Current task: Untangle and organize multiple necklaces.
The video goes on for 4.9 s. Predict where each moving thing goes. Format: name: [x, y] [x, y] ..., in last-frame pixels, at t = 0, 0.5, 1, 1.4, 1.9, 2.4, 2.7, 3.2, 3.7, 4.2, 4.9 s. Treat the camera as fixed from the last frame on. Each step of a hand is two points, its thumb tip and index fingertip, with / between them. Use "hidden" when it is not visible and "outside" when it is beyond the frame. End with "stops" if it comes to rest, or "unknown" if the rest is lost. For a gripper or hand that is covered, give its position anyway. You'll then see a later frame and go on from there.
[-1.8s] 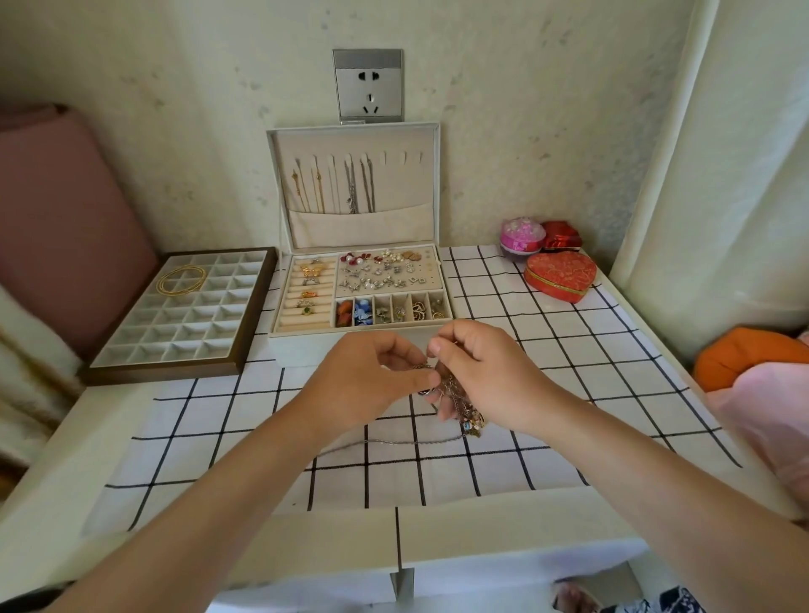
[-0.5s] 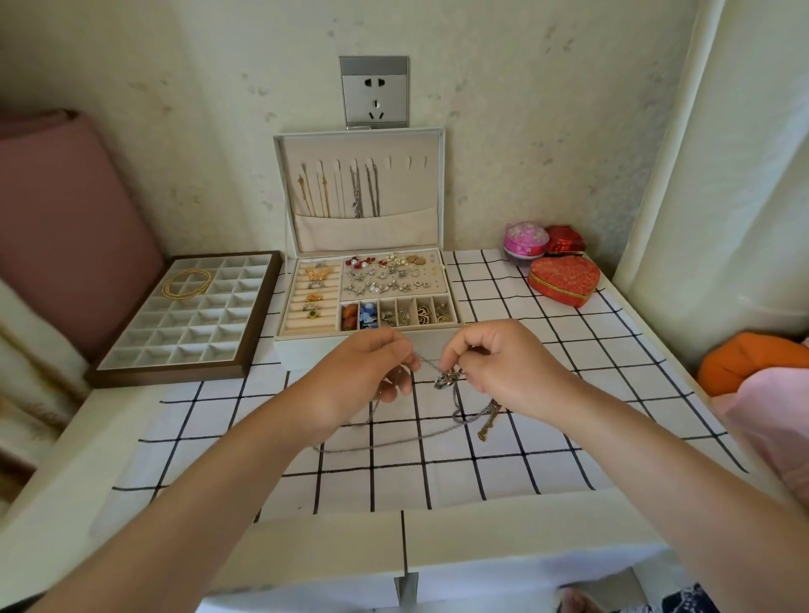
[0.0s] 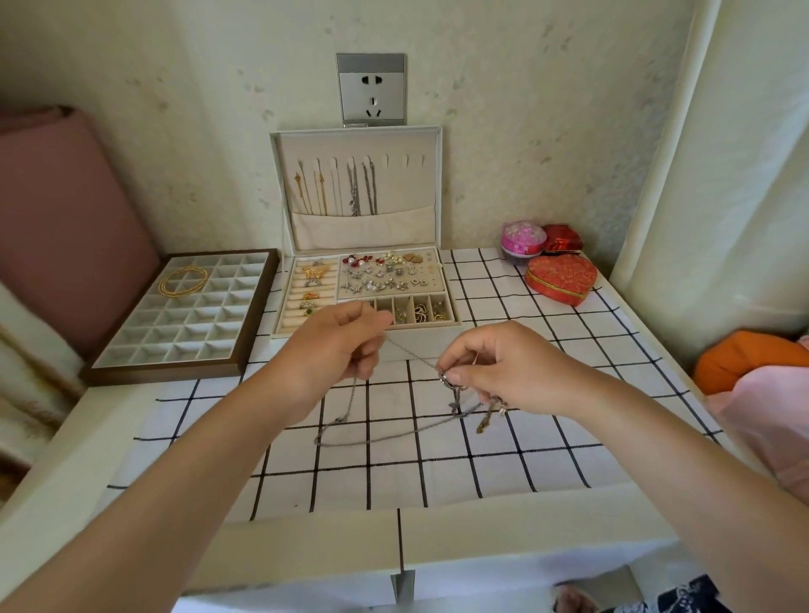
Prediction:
tangled bunch of necklaces: [463, 402] [469, 399] [463, 391] [467, 398] [466, 406] [467, 401] [467, 403] [468, 413] [426, 380] [389, 390] [368, 422]
left hand: [389, 316]/[372, 338] [405, 371]/[417, 367] [415, 354]/[431, 358] [416, 348]/[424, 346] [431, 390]/[440, 378] [442, 391]/[445, 388] [448, 376]/[448, 374] [446, 353]/[447, 362] [322, 324]/[316, 339] [320, 328]/[341, 325] [284, 378]/[300, 396]
right hand: [447, 374]/[436, 371] [436, 357]/[439, 371] [437, 347]/[430, 358] [445, 366]/[437, 364] [447, 345]/[438, 361] [448, 331]/[449, 362] [455, 348]/[424, 354] [432, 370]/[428, 359] [523, 287]/[513, 294] [429, 389]/[440, 381] [499, 398]/[545, 388]

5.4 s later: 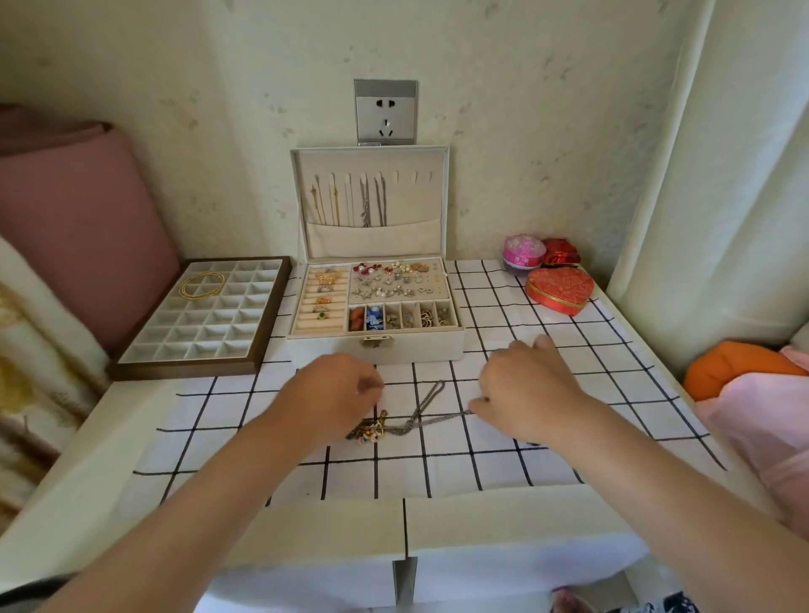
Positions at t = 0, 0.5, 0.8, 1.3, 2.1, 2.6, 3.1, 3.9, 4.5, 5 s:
tangled bunch of necklaces: [389, 426] [425, 413] [407, 396] [420, 396] [425, 407] [419, 397] [428, 396] [426, 385] [423, 392] [423, 397]
left hand: [377, 383]/[387, 383] [423, 394]/[415, 398] [356, 318]/[371, 324] [296, 335]/[316, 321] [421, 400]/[430, 395] [401, 366]/[412, 363] [398, 368]/[414, 371] [403, 358]/[414, 360] [411, 374]/[415, 367] [422, 362]/[420, 368]
right hand: [467, 391]/[502, 402] [455, 416]/[456, 421] [465, 362]/[465, 374] [462, 375]/[480, 389] [432, 414]/[432, 406] [430, 391]/[415, 389] [430, 379]/[421, 379] [416, 358]/[416, 360] [425, 361]/[420, 365] [428, 361]/[423, 369]

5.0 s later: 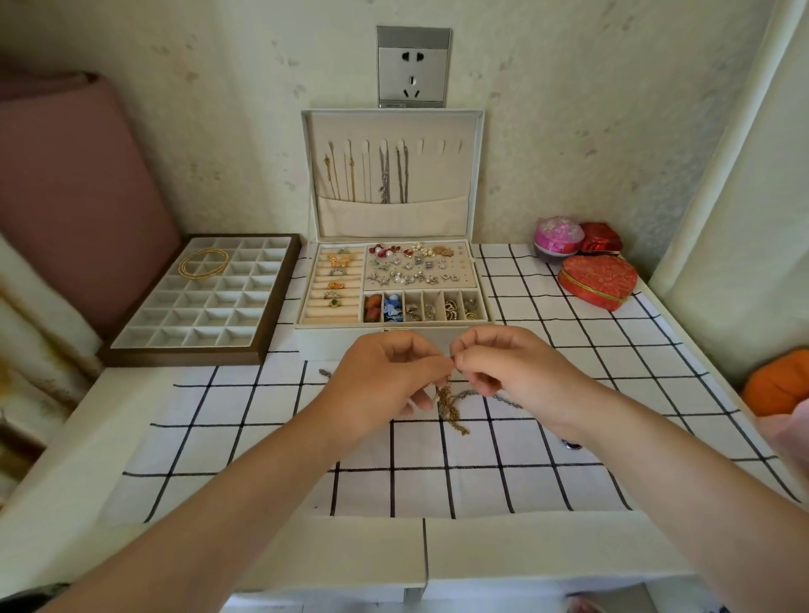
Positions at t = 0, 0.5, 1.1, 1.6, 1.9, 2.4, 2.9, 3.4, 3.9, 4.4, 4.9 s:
left hand: [449, 363]/[446, 370] [451, 368]/[447, 366] [445, 372]/[448, 378] [459, 374]/[458, 381] [459, 358]/[461, 375] [451, 355]/[457, 366] [453, 377]/[453, 383] [460, 374]/[458, 369] [446, 389]/[442, 387] [443, 384]/[447, 387] [445, 367]/[447, 368]
right hand: [455, 361]/[450, 371] [446, 365]/[446, 380] [452, 385]/[452, 380] [458, 388]/[469, 401] [469, 369]/[473, 386] [458, 360]/[458, 371] [460, 379]/[454, 388] [454, 360]/[452, 376] [446, 389]/[445, 393] [448, 374]/[448, 390] [448, 365]/[443, 383]

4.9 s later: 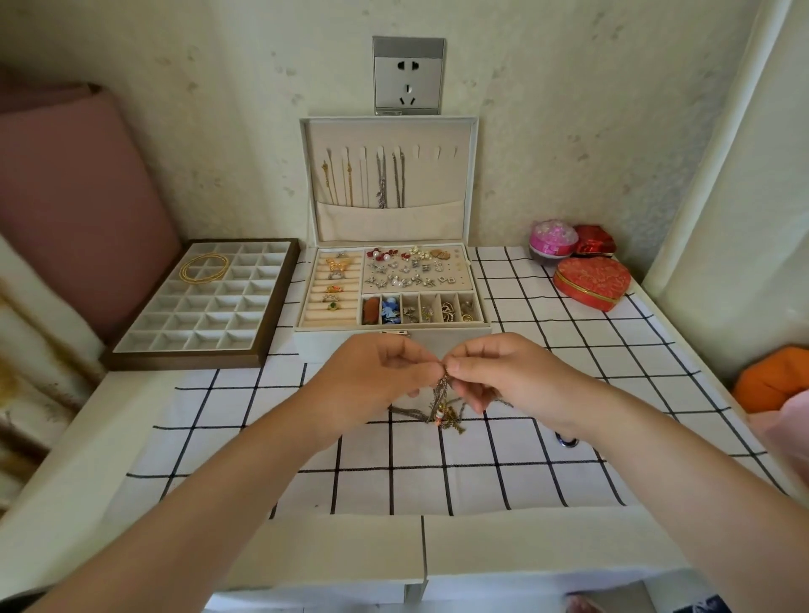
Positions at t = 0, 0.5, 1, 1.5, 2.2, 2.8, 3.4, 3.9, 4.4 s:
tangled bunch of necklaces: [444, 409] [441, 413] [437, 412] [428, 413] [414, 404] [431, 402] [446, 382] [451, 398] [418, 387]
left hand: [442, 368]/[444, 369] [429, 360]/[433, 369] [410, 368]/[431, 354] [384, 368]/[395, 383] [332, 352]/[329, 365] [342, 342]/[321, 365] [346, 324]/[331, 345] [375, 349]/[391, 355] [394, 352]/[411, 365]
right hand: [445, 366]/[440, 383] [435, 375]/[425, 370] [434, 385]/[422, 380] [413, 374]/[410, 384] [417, 379]/[424, 412] [436, 395]/[475, 390] [466, 369]/[482, 369] [475, 395]/[470, 386] [405, 372]/[403, 368]

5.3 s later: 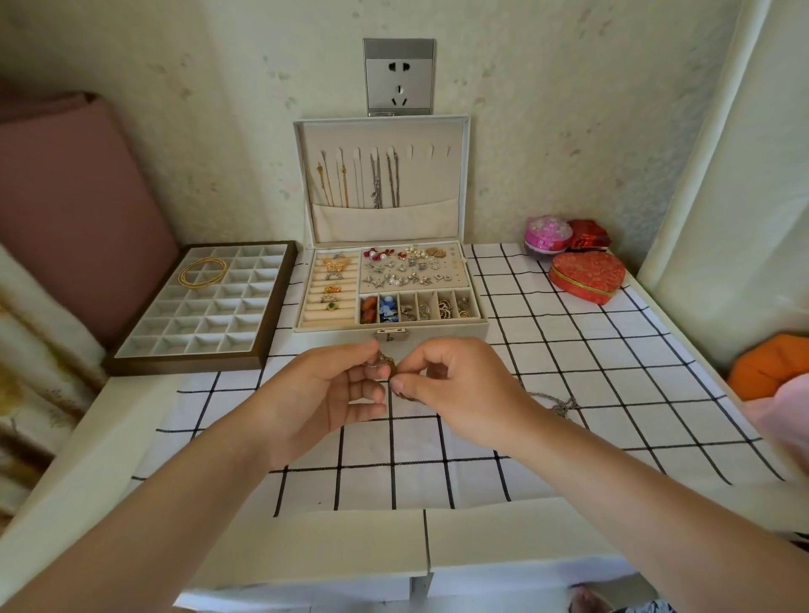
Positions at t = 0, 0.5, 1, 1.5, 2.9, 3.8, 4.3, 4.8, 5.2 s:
tangled bunch of necklaces: [398, 379] [411, 378] [398, 381] [425, 410] [410, 404] [420, 398] [413, 402] [427, 388] [421, 398]
left hand: [387, 344]/[388, 364] [382, 344]/[385, 347] [376, 331]/[375, 343] [363, 335]/[365, 351] [364, 339]/[374, 362] [322, 313]/[294, 344] [330, 346]/[299, 364] [332, 395]/[309, 388] [323, 357]/[299, 397]
right hand: [393, 378]/[394, 383] [423, 341]/[428, 380] [402, 362]/[395, 378] [405, 367]/[399, 367] [410, 383]/[417, 390] [419, 346]/[431, 367] [457, 303]/[459, 340] [440, 310]/[461, 351] [449, 333]/[435, 366]

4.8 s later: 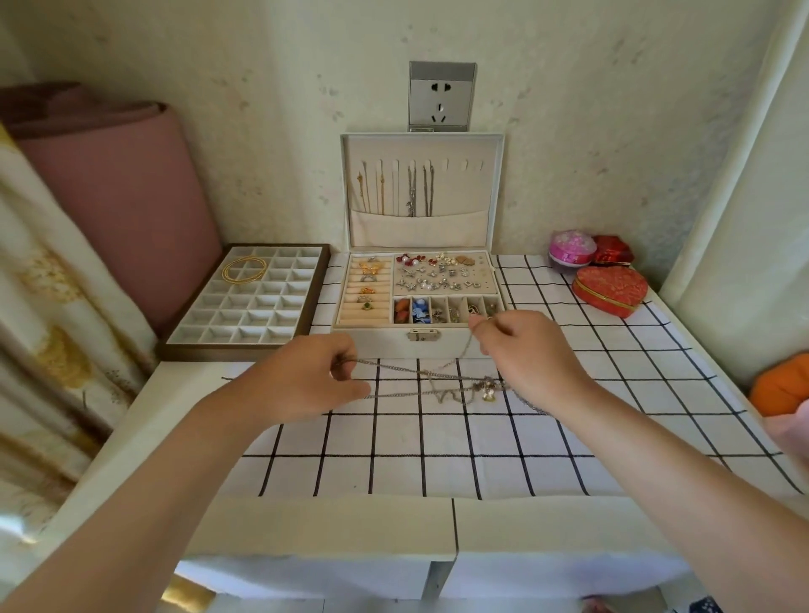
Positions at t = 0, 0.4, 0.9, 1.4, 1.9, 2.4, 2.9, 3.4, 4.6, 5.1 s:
tangled bunch of necklaces: [458, 386] [452, 395] [429, 412] [402, 419] [418, 415] [423, 416] [422, 415] [434, 380] [422, 412] [423, 401]
left hand: [369, 387]/[348, 380] [362, 351]/[338, 388] [344, 393]/[357, 416] [345, 376]/[351, 397] [367, 369]/[371, 390] [379, 367]/[389, 383] [378, 371]/[381, 394] [288, 326]/[281, 346] [397, 383]/[407, 398] [406, 380]/[410, 391]
right hand: [473, 313]/[490, 353] [479, 335]/[465, 367] [484, 393]/[463, 421] [392, 395]/[382, 393] [397, 372]/[389, 382] [401, 369]/[394, 369] [392, 380]/[392, 378] [436, 374]/[436, 386] [445, 362]/[433, 380] [468, 313]/[464, 329]

